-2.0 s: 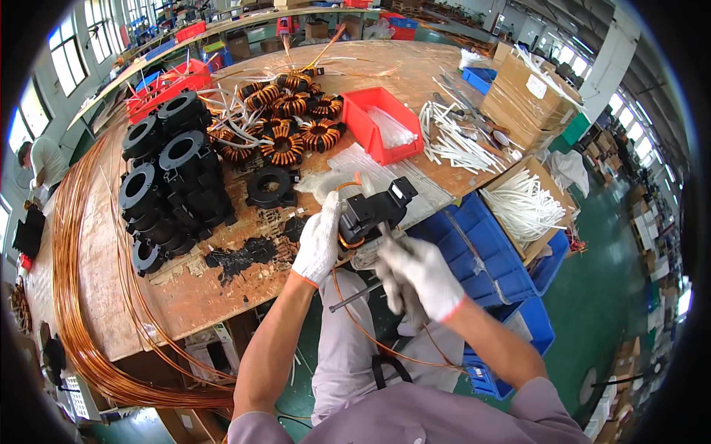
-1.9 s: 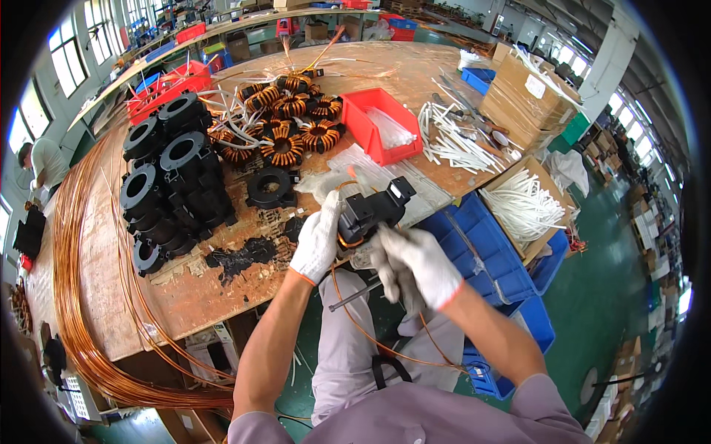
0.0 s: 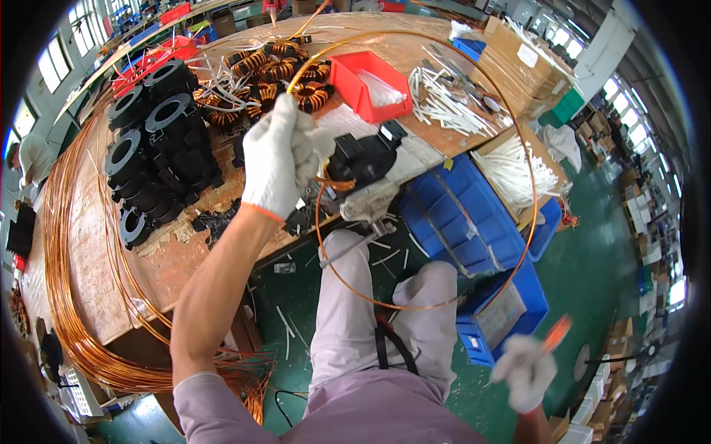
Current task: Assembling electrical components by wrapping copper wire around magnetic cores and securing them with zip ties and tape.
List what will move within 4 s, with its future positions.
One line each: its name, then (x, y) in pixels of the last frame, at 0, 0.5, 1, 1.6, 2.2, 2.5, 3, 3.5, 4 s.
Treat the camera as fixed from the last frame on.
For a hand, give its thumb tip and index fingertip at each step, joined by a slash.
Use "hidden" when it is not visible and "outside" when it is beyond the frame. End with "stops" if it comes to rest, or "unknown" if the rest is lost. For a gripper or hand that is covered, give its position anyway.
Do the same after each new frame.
copper wire strand: (444, 44) (353, 107) (385, 257) (412, 206) (416, 260) (320, 96) (349, 132) (399, 289) (336, 189)
metal hook tool with orange tip: (547, 346) (393, 201) (455, 423) (477, 212) (458, 254) (591, 351) (391, 203) (459, 412) (445, 307)
left hand: (290, 98)/(304, 128) (371, 48)/(368, 57) (354, 49)/(347, 65) (361, 197)/(339, 160) (388, 245)/(380, 214) (304, 122)/(316, 144) (404, 51)/(384, 71) (470, 84)/(434, 78) (297, 75)/(306, 114)
right hand: (516, 354)/(511, 339) (406, 240)/(406, 234) (460, 435)/(464, 435) (464, 238)/(467, 236) (435, 300)/(437, 297) (474, 334)/(476, 301) (413, 240)/(410, 225) (463, 421)/(468, 420) (457, 340)/(452, 328)

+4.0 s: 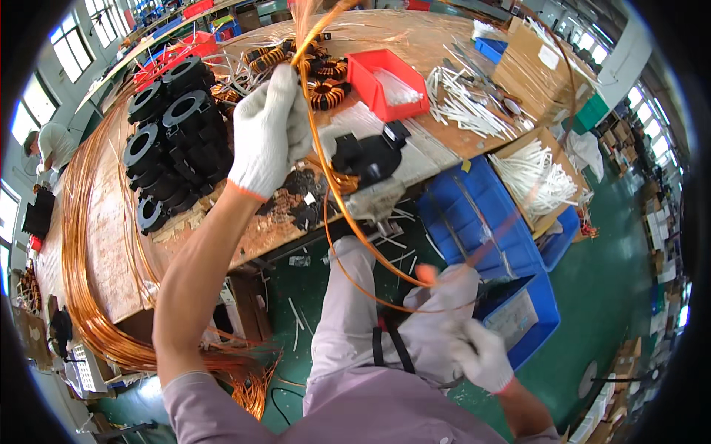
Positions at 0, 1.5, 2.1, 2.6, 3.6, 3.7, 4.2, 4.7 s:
copper wire strand: (333, 183) (401, 280) (474, 96) (402, 238) (398, 199) (387, 229) (305, 146) (426, 279)
metal hook tool with orange tip: (447, 309) (495, 434) (371, 204) (450, 353) (457, 331) (474, 371) (355, 192) (488, 391)
left hand: (296, 74)/(307, 111) (368, 64)/(309, 49) (337, 45)/(333, 81) (275, 15)/(268, 56) (269, 19)/(248, 62) (373, 112)/(326, 76) (334, 59)/(329, 94) (416, 229)/(417, 160)
right hand: (455, 343)/(451, 330) (507, 441)/(486, 442) (397, 243)/(380, 223) (482, 374)/(460, 360) (485, 370)/(458, 358) (496, 389)/(475, 391) (376, 196)/(351, 185) (494, 391)/(480, 394)

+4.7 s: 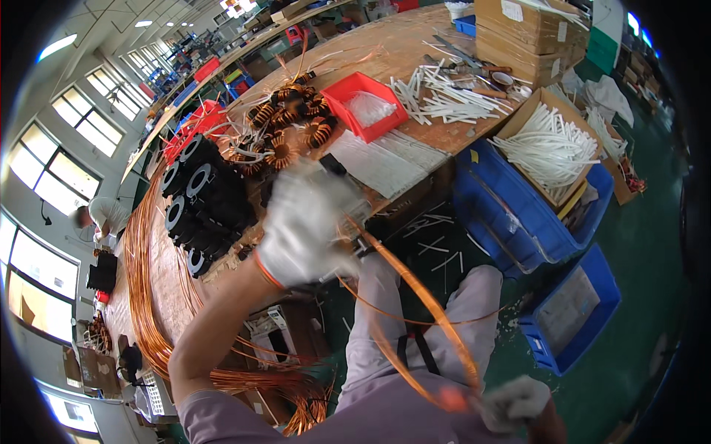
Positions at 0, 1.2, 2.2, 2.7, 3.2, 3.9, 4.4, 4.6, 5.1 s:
copper wire strand: (417, 289) (413, 95) (324, 93) (438, 263) (343, 244) (335, 258) (295, 149) (329, 123) (454, 259)
metal hook tool with orange tip: (480, 404) (353, 251) (317, 246) (418, 336) (404, 316) (346, 159) stops
left hand: (365, 248)/(347, 189) (291, 76)/(300, 107) (316, 113)/(317, 137) (399, 244)/(400, 231) (313, 151)/(316, 172) (315, 149)/(321, 165) (298, 51)/(301, 72) outside (535, 218)/(515, 148)
right hand: (495, 403)/(480, 405) (374, 274)/(362, 259) (347, 230)/(330, 224) (458, 340)/(423, 340) (437, 330)/(422, 342) (350, 223)/(343, 238) (346, 159)/(351, 166) (321, 116)/(321, 140) (541, 250)/(524, 275)

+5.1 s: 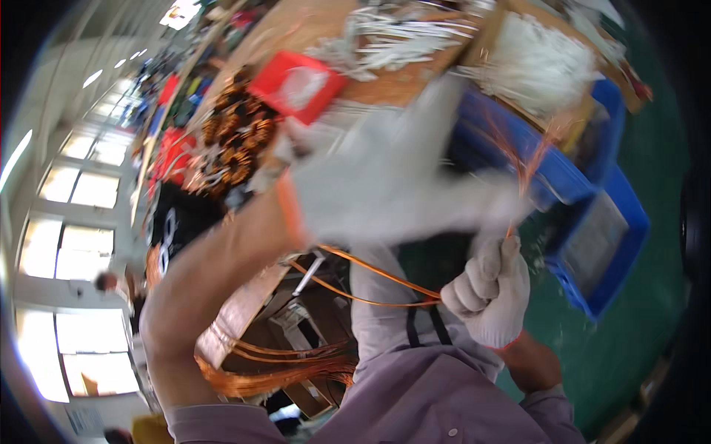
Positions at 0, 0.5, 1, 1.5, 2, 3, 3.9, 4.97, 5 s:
copper wire strand: (389, 275) (361, 260) (373, 269) (373, 284) (369, 282) (469, 356) (505, 387) stops
white insulating sleeve: hidden hidden hidden hidden hidden (588, 377) (604, 396) (610, 404) (610, 404)
left hand: (489, 206)/(442, 89) (493, 329)/(489, 323) (506, 355)/(507, 345) (504, 334)/(505, 330) (513, 337)/(514, 338) (539, 386)/(529, 381) (549, 392)/(550, 390) (552, 389)/(551, 383) (552, 389)/(550, 383)
right hand: (518, 232)/(494, 275) (650, 344)/(639, 332) (540, 347)/(543, 349) (524, 153)/(525, 145) (496, 91)/(491, 90) (540, 388)/(550, 379) (563, 403)/(585, 386) (564, 400)/(582, 392) (564, 400)/(582, 392)

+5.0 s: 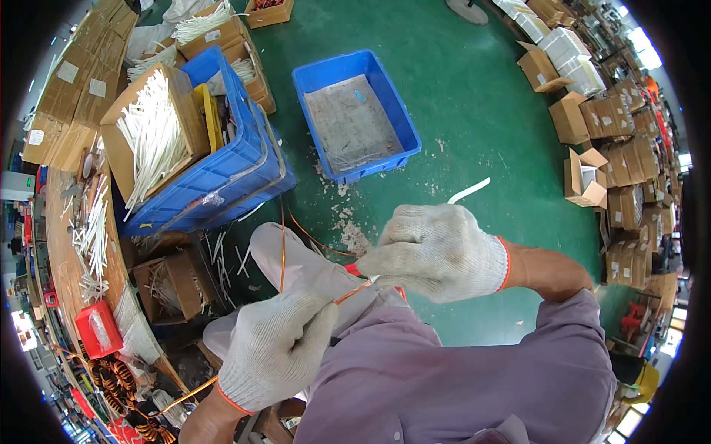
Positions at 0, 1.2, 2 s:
copper wire strand: (198, 390) (191, 387) (294, 311)
white insulating sleeve: (455, 199) (438, 207) (375, 207)
left hand: (325, 313)/(323, 308) (327, 307)/(327, 301) (343, 349)/(286, 242)
right hand: (385, 283)/(370, 266) (355, 296)/(323, 267) (332, 296)/(318, 287)

